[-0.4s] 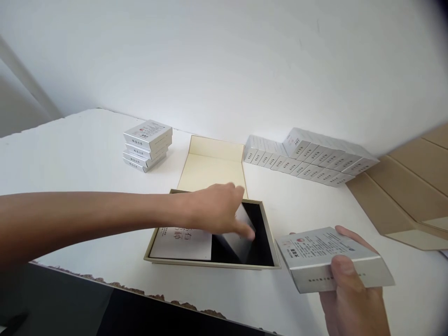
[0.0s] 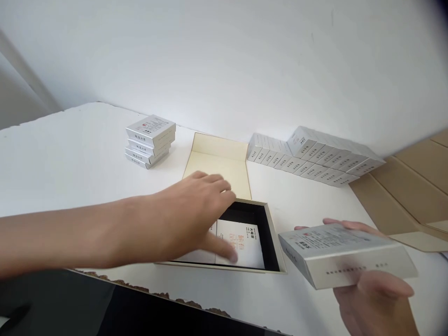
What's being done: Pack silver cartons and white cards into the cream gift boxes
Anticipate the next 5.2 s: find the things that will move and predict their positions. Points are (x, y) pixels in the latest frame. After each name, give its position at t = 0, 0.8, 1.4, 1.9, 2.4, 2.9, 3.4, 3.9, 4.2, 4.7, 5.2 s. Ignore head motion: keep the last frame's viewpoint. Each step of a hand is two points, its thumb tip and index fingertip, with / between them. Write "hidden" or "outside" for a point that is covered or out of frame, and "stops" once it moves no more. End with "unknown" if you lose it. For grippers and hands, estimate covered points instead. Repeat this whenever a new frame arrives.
silver carton: (344, 254) (260, 259) (270, 235) (245, 239) (236, 243) (241, 244) (236, 247) (234, 250) (234, 249) (238, 246) (237, 252)
left hand: (237, 259)/(224, 219) (206, 268)/(217, 224) (207, 266)/(218, 225) (205, 268)/(210, 234) (205, 267)/(212, 227) (205, 267)/(214, 230) (191, 268)/(215, 235) (192, 271)/(213, 235) (211, 250)/(210, 208) (205, 161)/(210, 134) (199, 150)/(198, 127)
right hand: (391, 266)/(345, 224) (268, 214)/(274, 228) (286, 212)/(266, 205) (227, 230)/(214, 228) (240, 290)/(224, 223) (257, 265)/(236, 249) (243, 265)/(236, 256) (240, 269)/(230, 259) (230, 272)/(223, 258) (228, 272)/(228, 268) (207, 304)/(229, 276)

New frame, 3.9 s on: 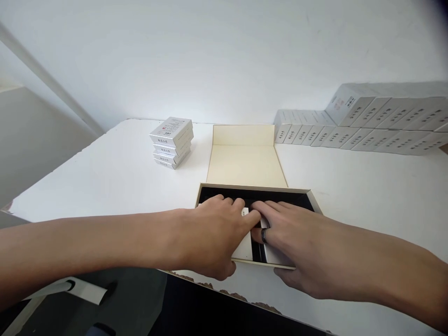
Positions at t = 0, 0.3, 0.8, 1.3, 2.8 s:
silver carton: (277, 245) (277, 244) (281, 240) (282, 247) (286, 244)
left hand: (233, 266)/(249, 229) (250, 245)/(241, 200) (228, 153)/(228, 124) (219, 143)/(214, 121) (221, 135)/(219, 121)
right hand: (288, 266)/(273, 254) (277, 270)/(265, 253) (274, 270)/(273, 264) (256, 304)/(276, 274) (231, 287)/(225, 196)

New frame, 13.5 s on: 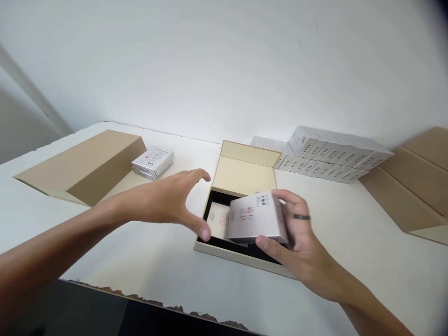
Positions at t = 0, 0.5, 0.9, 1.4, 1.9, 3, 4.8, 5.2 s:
silver carton: (256, 218) (242, 227) (224, 230) (229, 231) (232, 238) stops
silver carton: (153, 160) (153, 160) (153, 160) (153, 160) (153, 160) (193, 163) (388, 297) (286, 240)
silver carton: (152, 171) (152, 171) (152, 171) (152, 171) (152, 171) (181, 174) (282, 246) hidden
left hand: (213, 233)/(211, 181) (198, 254)/(217, 187) (199, 256)/(218, 194) (199, 259)/(216, 192) (173, 182)/(158, 161) (194, 182)/(189, 149) (312, 276)/(268, 241) (239, 282)/(243, 232)
right hand: (260, 233)/(271, 192) (265, 242)/(264, 212) (244, 243)/(254, 205) (242, 255)/(249, 206) (233, 252)/(233, 198) (232, 227)/(237, 178) (379, 316)/outside (302, 262)/(292, 223)

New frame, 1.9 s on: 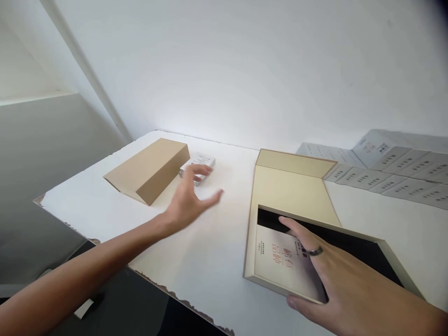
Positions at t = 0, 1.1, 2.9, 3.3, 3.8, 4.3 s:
silver carton: (198, 165) (244, 176) outside (378, 293) (353, 295) (356, 291)
silver carton: (197, 177) (232, 188) (373, 301) hidden hidden hidden
left hand: (221, 195)/(208, 172) (245, 197)/(239, 161) outside/(342, 284) (313, 335)/(306, 264) (296, 325)/(306, 258) (285, 317)/(300, 254)
right hand: (290, 286)/(286, 219) (308, 265)/(302, 200) unknown

